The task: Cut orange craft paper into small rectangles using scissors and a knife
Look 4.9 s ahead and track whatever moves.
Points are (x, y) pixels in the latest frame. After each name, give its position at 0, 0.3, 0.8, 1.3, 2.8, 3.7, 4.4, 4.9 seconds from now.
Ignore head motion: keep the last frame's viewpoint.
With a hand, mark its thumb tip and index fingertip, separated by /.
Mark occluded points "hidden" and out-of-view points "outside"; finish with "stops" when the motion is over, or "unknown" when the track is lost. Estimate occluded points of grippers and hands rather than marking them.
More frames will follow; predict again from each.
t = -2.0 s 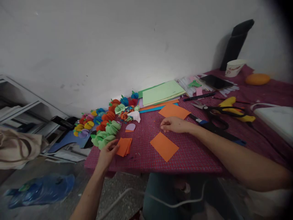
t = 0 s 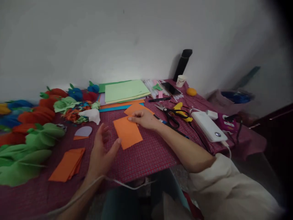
small orange paper rectangle: (128, 132) (133, 119) (131, 119) (131, 120) (131, 120) (130, 121) (131, 122) (130, 127)
left hand: (120, 138)/(106, 124) (130, 118)/(130, 117) (128, 118)/(130, 115) (124, 120)/(126, 116) (124, 119)/(127, 114) (122, 121)/(126, 118) (118, 122)/(122, 121) (127, 119)/(129, 124)
right hand: (129, 119)/(132, 123) (134, 110)/(137, 113) (132, 117)/(138, 120) (136, 115)/(132, 116) (134, 117)/(130, 114) (136, 117)/(134, 118) (137, 115)/(134, 122) (133, 120)/(132, 127)

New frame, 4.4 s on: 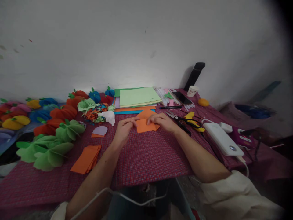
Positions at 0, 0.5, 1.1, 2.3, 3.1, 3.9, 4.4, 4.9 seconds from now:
small orange paper rectangle: (146, 125) (144, 131) (143, 129) (143, 129) (145, 131) (144, 129) (143, 133) (141, 132)
left hand: (134, 124)/(138, 124) (142, 123)/(143, 127) (141, 123)/(143, 124) unknown
right hand: (152, 120)/(149, 126) (148, 124)/(147, 130) (148, 121)/(146, 120) (146, 122)/(146, 126) (147, 122)/(148, 126) (148, 120)/(152, 124) (145, 124)/(148, 128) (147, 122)/(150, 125)

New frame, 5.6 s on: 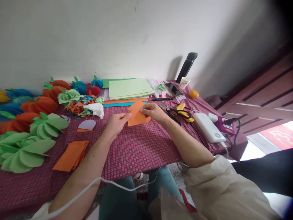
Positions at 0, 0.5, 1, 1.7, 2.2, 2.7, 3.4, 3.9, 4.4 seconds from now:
small orange paper rectangle: (136, 118) (136, 114) (133, 114) (132, 121) (132, 125) (134, 111) (134, 118) stops
left hand: (132, 115)/(132, 119) (132, 116)/(133, 122) (129, 111)/(132, 113) (132, 115)/(133, 114) (133, 117)/(134, 117) (128, 113)/(128, 115) (136, 119)/(136, 117) (135, 120)/(135, 118) (128, 111)/(130, 110)
right hand: (140, 111)/(142, 114) (141, 107)/(142, 110) (135, 116)/(140, 119) (136, 114)/(139, 118) (135, 117)/(137, 120) (139, 110)/(140, 113) (138, 110)/(139, 112) (138, 110)/(138, 115) (137, 112)/(141, 117)

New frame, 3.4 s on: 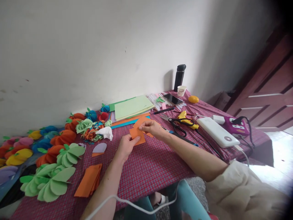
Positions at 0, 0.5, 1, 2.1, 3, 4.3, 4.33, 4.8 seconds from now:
left hand: (140, 137)/(140, 134) (140, 138)/(140, 135) (131, 131)/(134, 129) stops

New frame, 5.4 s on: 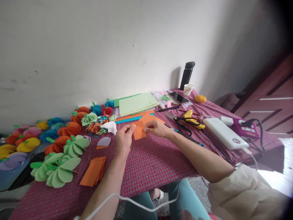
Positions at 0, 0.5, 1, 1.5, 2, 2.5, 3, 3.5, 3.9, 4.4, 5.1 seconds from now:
small orange paper rectangle: (139, 131) (137, 130) (140, 132) (141, 131) (141, 133) (144, 135) (143, 135) (142, 140) (143, 140) (138, 131) (148, 144)
left hand: (134, 126)/(134, 127) (132, 126)/(132, 127) (135, 126)/(135, 129) (140, 128)/(140, 125) (141, 129)/(141, 126) (144, 131)/(143, 128) (142, 130)/(142, 128) (143, 133)/(142, 131) (143, 131)/(142, 134) (135, 125)/(133, 127) (144, 138)/(144, 142)
right hand: (143, 131)/(145, 133) (143, 134)/(145, 137) (142, 134)/(146, 136) (143, 132)/(148, 134) (144, 127)/(146, 130) (145, 124)/(149, 127) (144, 127)/(147, 130) (143, 134)/(148, 136) (143, 135)/(146, 137) (146, 125)/(147, 128) (150, 135)/(150, 137)

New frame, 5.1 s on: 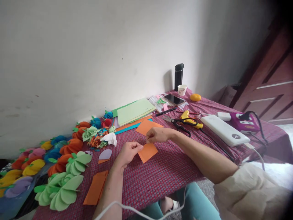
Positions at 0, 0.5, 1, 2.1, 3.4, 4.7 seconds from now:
small orange paper rectangle: (147, 152) (150, 153) (146, 156) (105, 176) (98, 187) (98, 187)
larger orange paper sheet: (148, 126) (148, 126) (148, 126) (148, 126) (147, 129) (138, 133)
left hand: (143, 146)/(143, 151) (146, 148)/(146, 153) (145, 150)/(142, 157) (98, 182)/(104, 189) (105, 185)/(96, 174) (134, 135)/(135, 130)
right hand: (148, 143)/(149, 144) (148, 145)/(149, 146) (144, 147)/(148, 149) (143, 138)/(148, 141) (149, 138)/(153, 127) (145, 130)/(146, 132)

